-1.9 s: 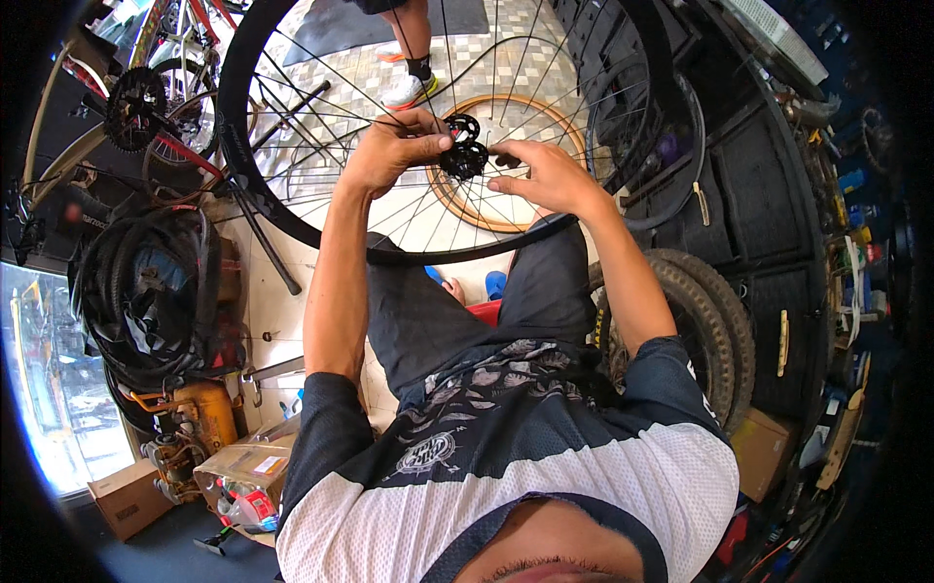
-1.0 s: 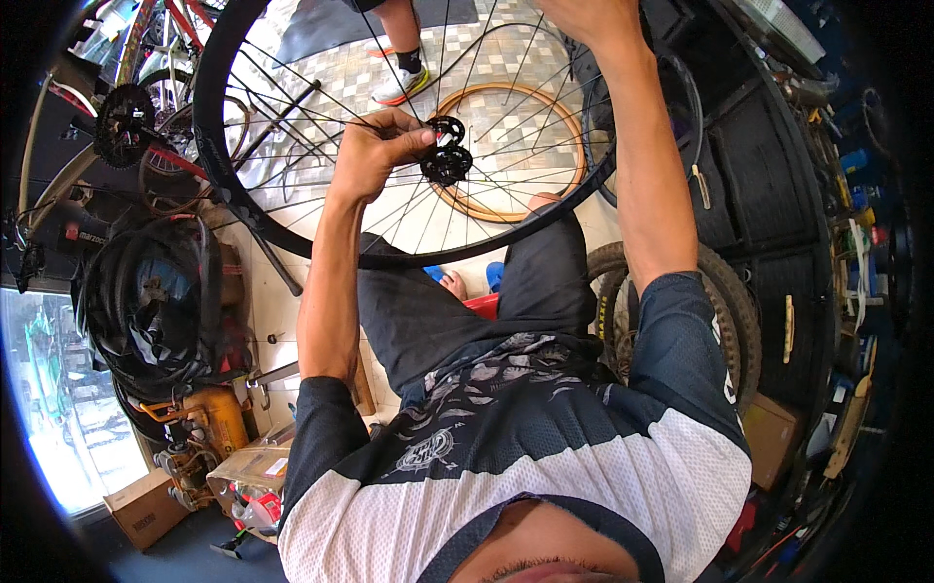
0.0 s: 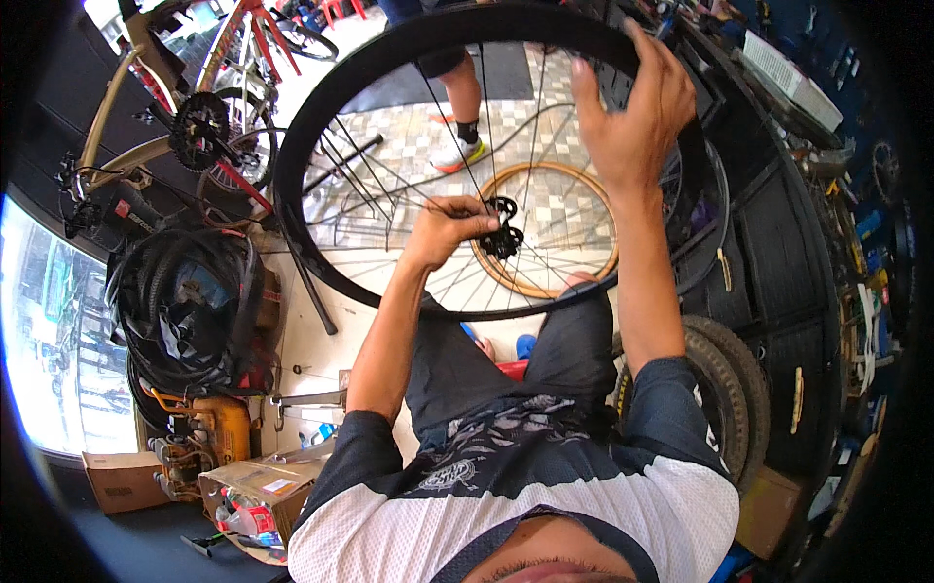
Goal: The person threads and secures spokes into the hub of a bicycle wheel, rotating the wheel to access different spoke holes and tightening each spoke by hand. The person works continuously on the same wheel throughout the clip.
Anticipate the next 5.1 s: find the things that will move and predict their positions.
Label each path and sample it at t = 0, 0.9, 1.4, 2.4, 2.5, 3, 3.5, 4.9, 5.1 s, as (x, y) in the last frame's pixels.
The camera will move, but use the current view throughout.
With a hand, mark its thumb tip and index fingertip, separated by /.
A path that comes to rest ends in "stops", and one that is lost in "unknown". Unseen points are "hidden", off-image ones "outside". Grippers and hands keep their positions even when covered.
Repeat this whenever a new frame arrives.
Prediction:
left hand: (495, 225)/(490, 222) (497, 207)/(491, 202) (495, 205)/(494, 201) (495, 208)/(501, 198) (495, 206)/(500, 194) (494, 197)/(498, 190) stops
right hand: (572, 69)/(621, 27) (462, 148)/(476, 144) (455, 140)/(454, 131) (459, 139)/(474, 136) (459, 139)/(480, 135) (471, 146)/(465, 147) (508, 145)/(506, 137) (527, 134)/(519, 137) (522, 141)/(525, 138)

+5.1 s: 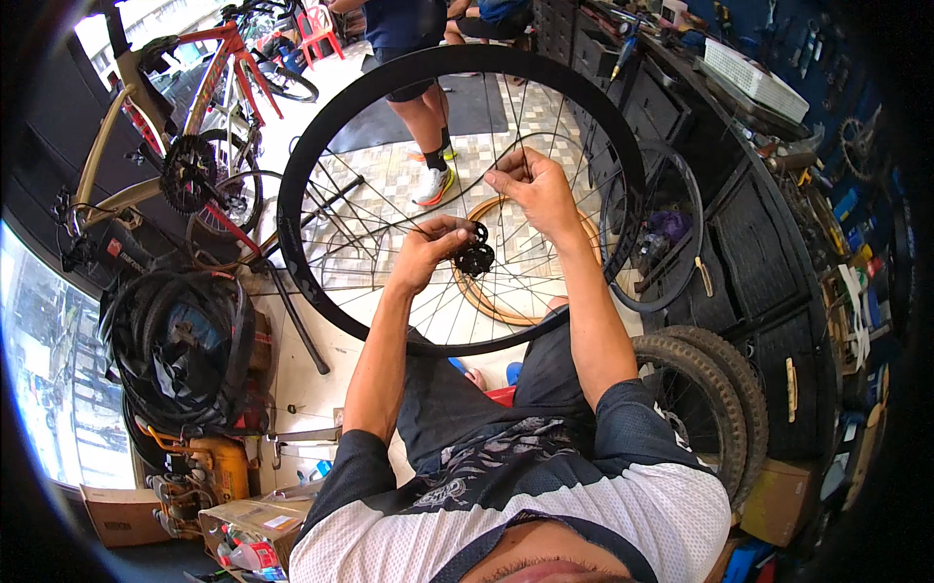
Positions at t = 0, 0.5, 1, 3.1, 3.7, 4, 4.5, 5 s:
right hand: (490, 175)/(493, 172) (484, 187)/(490, 186) (506, 180)/(497, 180) (478, 300)/(480, 275) (482, 316)/(484, 300) (458, 267)/(469, 259) (510, 196)/(501, 186) (483, 198)/(481, 200)

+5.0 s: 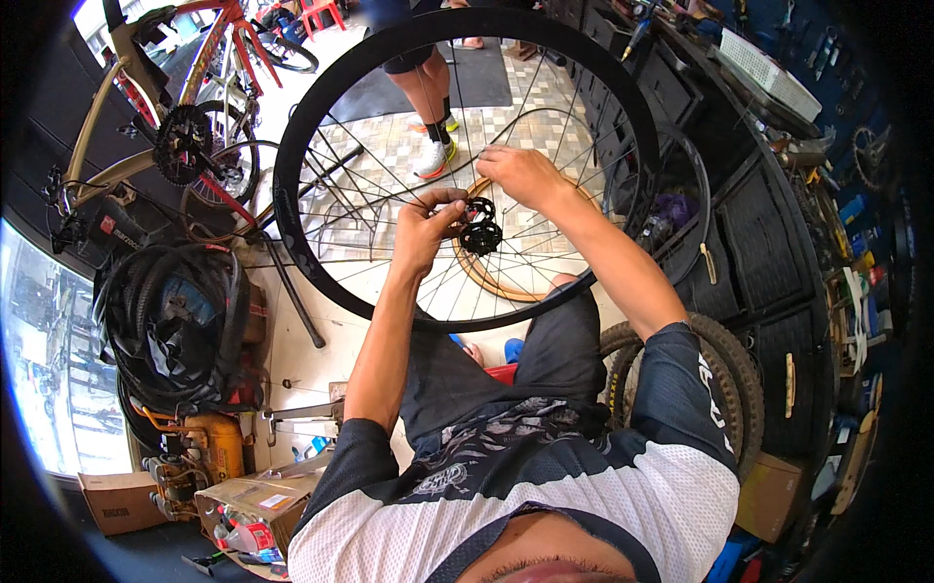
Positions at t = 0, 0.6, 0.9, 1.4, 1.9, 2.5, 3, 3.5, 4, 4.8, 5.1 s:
left hand: (462, 203)/(463, 197) (463, 203)/(464, 198) (462, 203)/(463, 197) (463, 204)/(465, 196) (455, 193)/(458, 193) (451, 187)/(452, 192) (453, 189)/(450, 191) (456, 189)/(454, 188) (459, 188)/(457, 187) (462, 192)/(457, 186) (453, 195)/(445, 182)
right hand: (491, 170)/(489, 171) (486, 169)/(484, 169) (485, 171)/(480, 171) (489, 192)/(481, 191) (498, 241)/(491, 228) (512, 311)/(499, 303) (601, 187)/(602, 180) (431, 106)/(427, 85) (420, 109)/(417, 73) (444, 111)/(446, 92) (481, 101)/(452, 107)

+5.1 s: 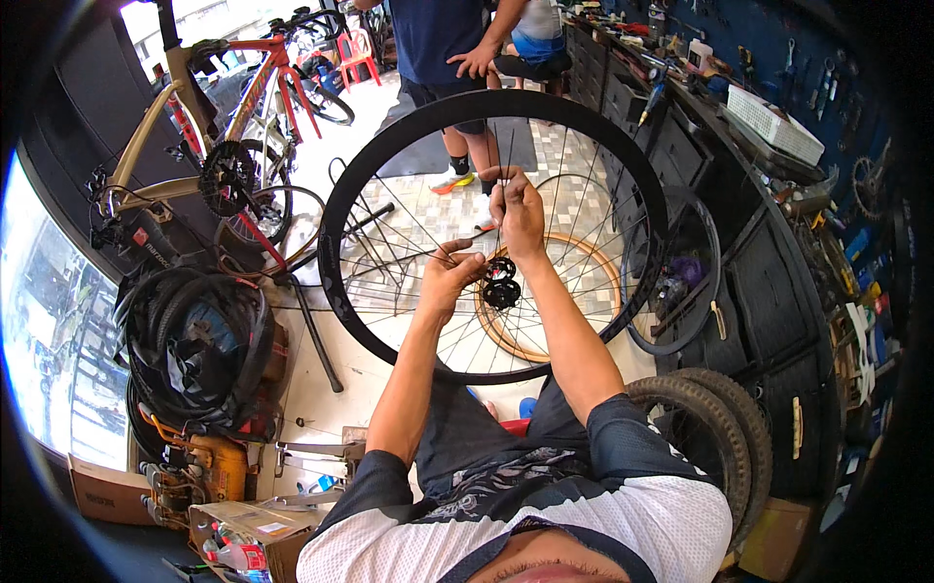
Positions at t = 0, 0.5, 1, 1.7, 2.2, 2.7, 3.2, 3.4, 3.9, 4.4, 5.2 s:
black spoked bicycle wheel: (501, 273) (500, 270) (496, 275) (497, 280) (498, 282) stops
left hand: (480, 257)/(472, 245) (448, 175)/(442, 166) (435, 140)/(444, 136) (437, 143)/(444, 142) (438, 144)/(443, 142) (435, 147)/(442, 145) (442, 148)/(446, 145) (438, 151)/(450, 147) (439, 165)/(447, 152) (445, 166)/(453, 155) (455, 159)/(449, 153)
right hand: (507, 174)/(482, 178) (492, 191)/(475, 205) (481, 191)/(473, 186) (471, 209)/(482, 208) (474, 211)/(475, 180) (473, 215)/(470, 183) (475, 211)/(476, 195) (475, 216)/(478, 199) stops

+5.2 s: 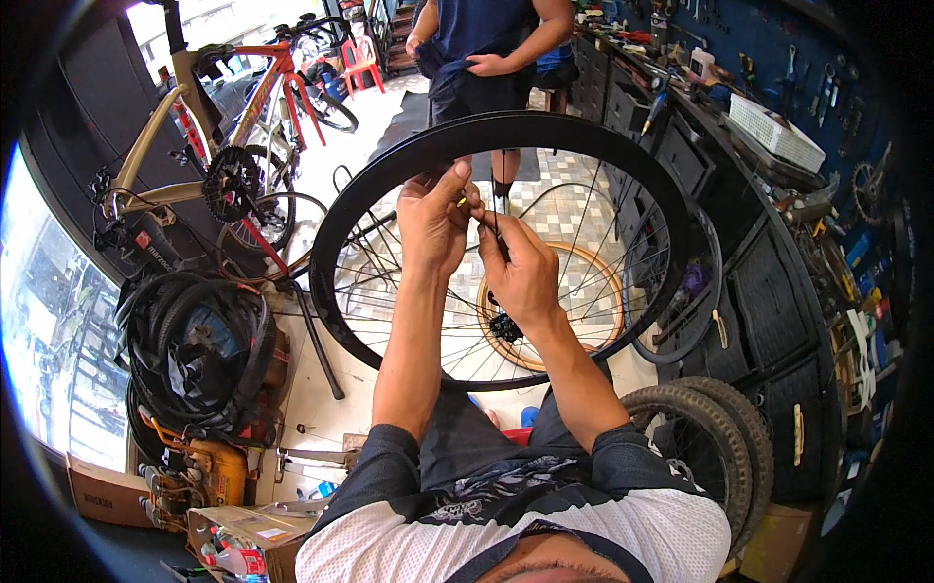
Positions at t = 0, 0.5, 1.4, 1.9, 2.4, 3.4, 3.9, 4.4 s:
left hand: (462, 170)/(456, 163) (459, 163)/(454, 163) (450, 173)/(462, 163) (459, 183)/(443, 175) (546, 168)/(528, 143) (547, 159)/(547, 163) (550, 161)/(550, 168) (557, 165)/(554, 170)
right hand: (484, 232)/(484, 215) (484, 229)/(484, 214) (486, 229)/(487, 216) (507, 237)/(516, 208) (541, 241)/(564, 198) (539, 245)/(546, 207) stops

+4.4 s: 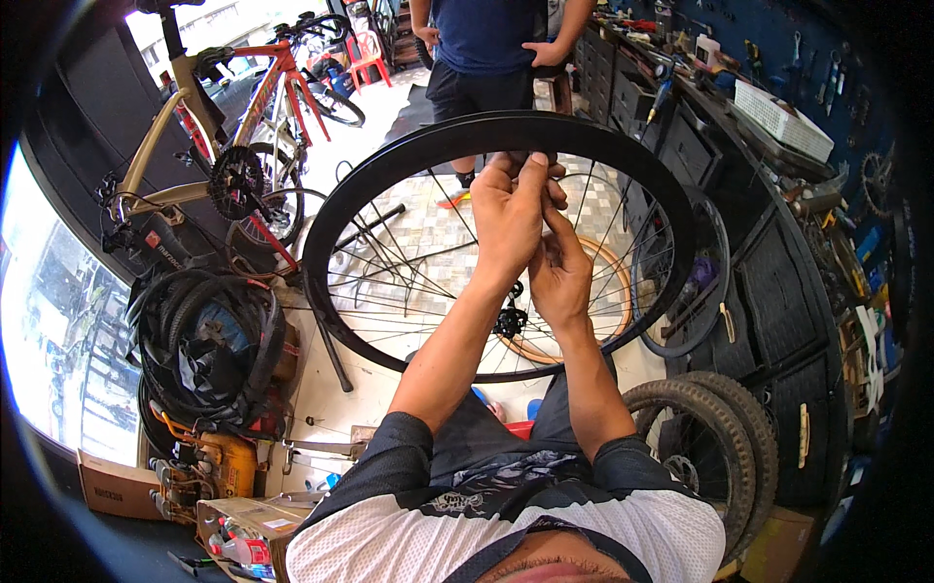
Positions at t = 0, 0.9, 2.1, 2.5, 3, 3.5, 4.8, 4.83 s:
left hand: (546, 156)/(544, 160) (543, 156)/(540, 154) (541, 149)/(541, 154) (536, 150)/(534, 150) (534, 148)/(539, 148) (505, 270)/(490, 266) (483, 291)/(478, 286) (484, 287)/(480, 290)
right hand: (530, 240)/(540, 201) (529, 239)/(537, 196) (525, 234)/(536, 192) (518, 229)/(532, 186) (519, 228)/(531, 188) (513, 216)/(514, 202) (652, 200)/(665, 198) (652, 203)/(666, 200)

